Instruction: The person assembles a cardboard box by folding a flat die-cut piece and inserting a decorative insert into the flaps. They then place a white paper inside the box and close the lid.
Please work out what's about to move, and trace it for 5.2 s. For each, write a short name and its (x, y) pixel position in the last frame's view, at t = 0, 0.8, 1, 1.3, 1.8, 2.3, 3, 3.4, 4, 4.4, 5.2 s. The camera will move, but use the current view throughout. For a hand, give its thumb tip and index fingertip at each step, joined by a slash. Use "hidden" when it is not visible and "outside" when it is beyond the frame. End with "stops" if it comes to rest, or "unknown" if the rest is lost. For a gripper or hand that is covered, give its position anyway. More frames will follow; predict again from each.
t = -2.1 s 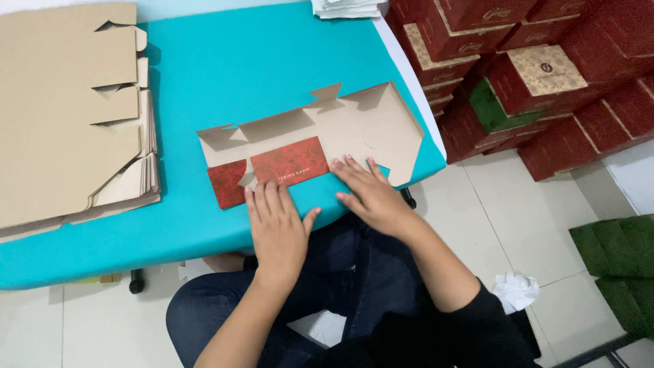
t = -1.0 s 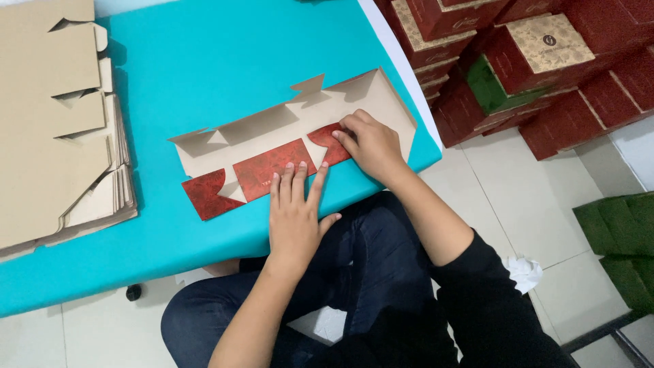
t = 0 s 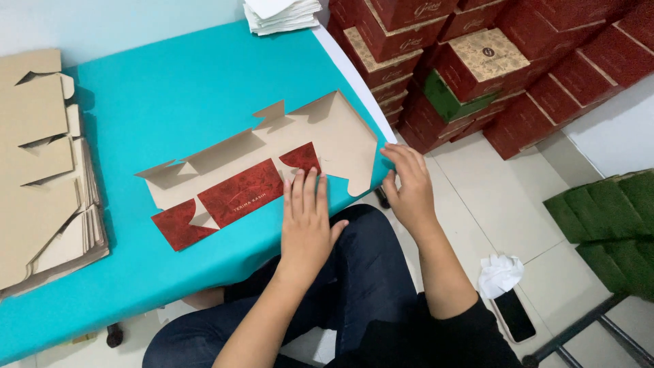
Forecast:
red and tan cardboard box: (261, 167) (256, 169) (255, 170) (257, 170) (257, 169) (255, 166) (231, 158) (229, 159) (219, 159) (217, 156) (210, 164)
left hand: (347, 225)/(322, 177) (344, 220)/(324, 173) (343, 220)/(323, 174) (340, 223)/(321, 174) (339, 225)/(319, 175) (249, 209)/(240, 186) (231, 202)/(232, 192) (234, 201)/(234, 194) (221, 197)/(230, 197) (214, 194)/(207, 196) (163, 244)/(156, 247)
right hand: (391, 171)/(381, 149) (342, 153)/(345, 136) (326, 175)/(322, 156) (340, 183)/(337, 158) (349, 181)/(349, 159) (311, 175)/(317, 154) (256, 181)/(249, 177) (247, 186)/(236, 180) (234, 187)/(232, 188) (231, 188)/(226, 188) (229, 191)/(218, 192)

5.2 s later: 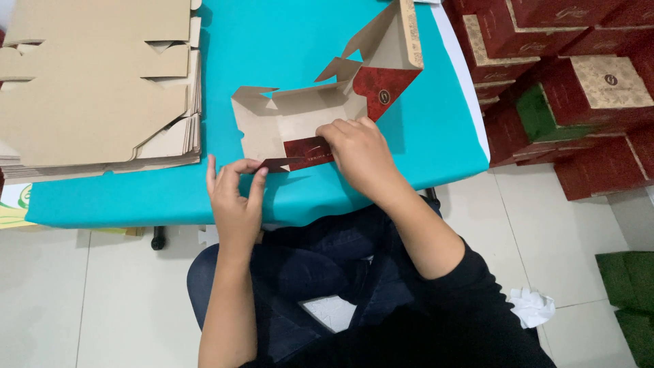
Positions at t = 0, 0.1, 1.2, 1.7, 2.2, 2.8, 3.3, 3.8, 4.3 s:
red and tan cardboard box: (327, 106) (329, 107) (330, 103) (328, 104) (331, 104) (335, 102) (340, 101) (338, 102) (322, 90)
left hand: (265, 167)/(259, 168) (277, 160)/(270, 162) (295, 143)/(290, 141) (285, 160)/(278, 159) (309, 143)/(300, 146) (320, 150)/(314, 138) (327, 153)/(313, 142) (271, 99)/(245, 70) (291, 126)/(294, 115)
right hand: (332, 138)/(321, 136) (333, 141)/(324, 140) (334, 141)/(326, 141) (330, 141)/(326, 146) (331, 142)/(322, 145) (331, 151)/(322, 142) (340, 149)/(325, 132) (333, 149)/(321, 145) (378, 102)/(365, 90)

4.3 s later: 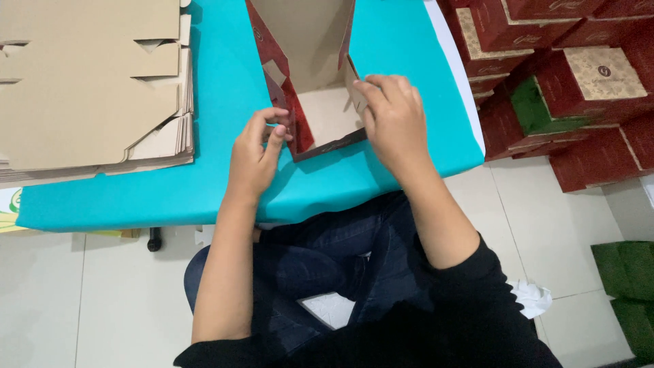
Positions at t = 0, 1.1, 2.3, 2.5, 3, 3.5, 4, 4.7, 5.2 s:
red and tan cardboard box: (313, 87) (312, 84) (309, 82) (306, 83) (308, 79) (313, 82) (313, 86) (325, 89) (328, 88)
left hand: (282, 125)/(285, 113) (325, 114)/(308, 112) (310, 120)/(317, 117) (309, 116)/(316, 100) (303, 122)/(305, 99) (293, 124)/(290, 120) (301, 120)/(293, 121) (308, 115)/(303, 118) (307, 116)/(305, 120)
right hand: (370, 98)/(357, 86) (350, 123)/(351, 115) (347, 121)/(332, 104) (341, 121)/(332, 110) (339, 121)/(322, 106) (337, 124)/(330, 117) (336, 128)/(326, 124) (334, 128)/(334, 131) (333, 126)/(324, 124)

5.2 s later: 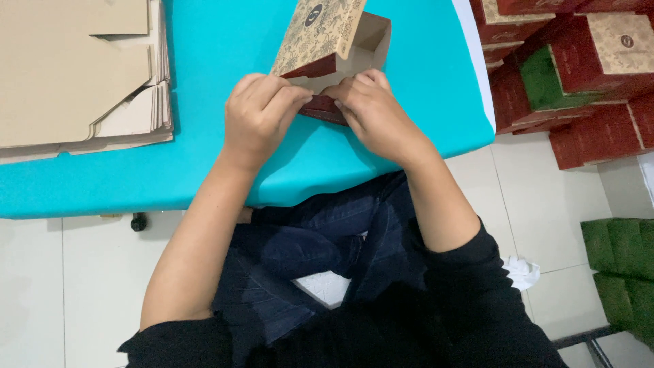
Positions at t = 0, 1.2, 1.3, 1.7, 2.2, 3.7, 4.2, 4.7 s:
red and tan cardboard box: (331, 55) (338, 56) (339, 56) (340, 48) (339, 49) (307, 42) (297, 31) (299, 32)
left hand: (306, 89)/(304, 95) (304, 97)/(303, 98) (305, 95)/(303, 98) (306, 97)/(305, 97) (299, 91)/(296, 100) (307, 96)/(296, 79) (295, 100)/(295, 85) (301, 100)/(299, 79)
right hand: (335, 101)/(325, 98) (343, 101)/(328, 93) (339, 100)/(332, 98) (339, 100)/(333, 95) (337, 95)/(325, 92) (310, 95)/(314, 98) (305, 98)/(313, 98) (308, 93)/(316, 92)

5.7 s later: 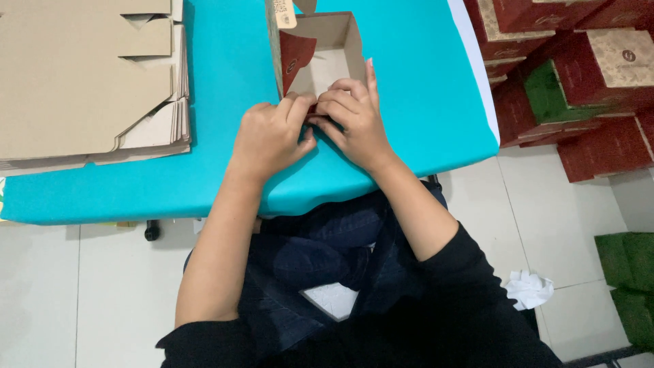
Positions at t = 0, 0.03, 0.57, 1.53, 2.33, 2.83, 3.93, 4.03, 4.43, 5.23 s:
red and tan cardboard box: (317, 61) (317, 62) (313, 60) (319, 59) (330, 83) (328, 64) (322, 58) (318, 58) (311, 52) (316, 71)
white paper sheet: hidden hidden hidden hidden hidden hidden outside outside (335, 56) (314, 107)
left hand: (305, 128)/(312, 100) (306, 128)/(312, 100) (296, 124)/(310, 101) (314, 106)/(311, 108) (301, 87)/(261, 29) (275, 36)/outside (277, 44)/outside (274, 42)/(256, 4) (265, 51)/(246, 2) (261, 51)/(248, 10)
right hand: (310, 116)/(315, 112) (310, 116)/(315, 111) (316, 113)/(317, 112) (348, 102)/(341, 108) (364, 83)/(390, 46) (394, 22)/(383, 18) outside outside (295, 92)/(300, 86) (370, 61)/(381, 16)

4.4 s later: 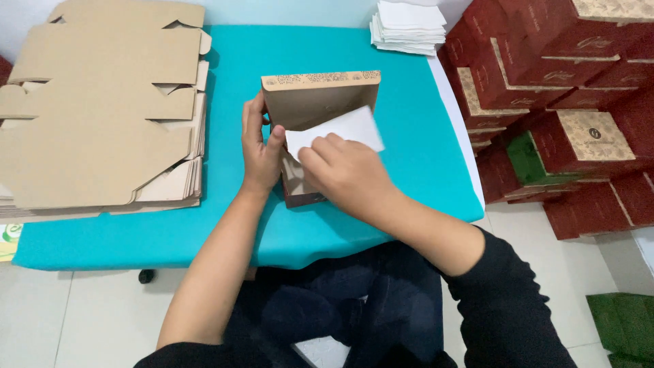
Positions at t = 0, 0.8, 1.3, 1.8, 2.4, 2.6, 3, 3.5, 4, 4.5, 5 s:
red and tan cardboard box: (319, 128) (323, 143) (322, 147) (323, 149) (324, 152) (324, 152) (324, 154) (325, 155) (327, 152) (327, 168) (329, 182)
white paper sheet: (339, 133) (318, 170) (318, 170) (318, 170) (318, 170) (318, 170) (318, 170) (318, 170) (318, 170) (318, 170) hidden
left hand: (281, 127)/(267, 86) (277, 127)/(268, 92) (280, 133)/(271, 97) (275, 135)/(270, 99) (279, 139)/(274, 103) (279, 138)/(274, 104) (281, 141)/(276, 106) (278, 143)/(279, 104) (281, 146)/(276, 106) (280, 176)/(281, 130) (281, 204)/(300, 161)
right hand: (303, 161)/(308, 157) (369, 138)/(379, 104) (366, 143)/(379, 119) (371, 137)/(374, 127) (375, 143)/(375, 135) (374, 145)/(376, 136) (374, 145)/(377, 136) (377, 147)/(379, 139) (378, 140)/(380, 138) (366, 161)/(359, 126) (380, 205)/(356, 165)

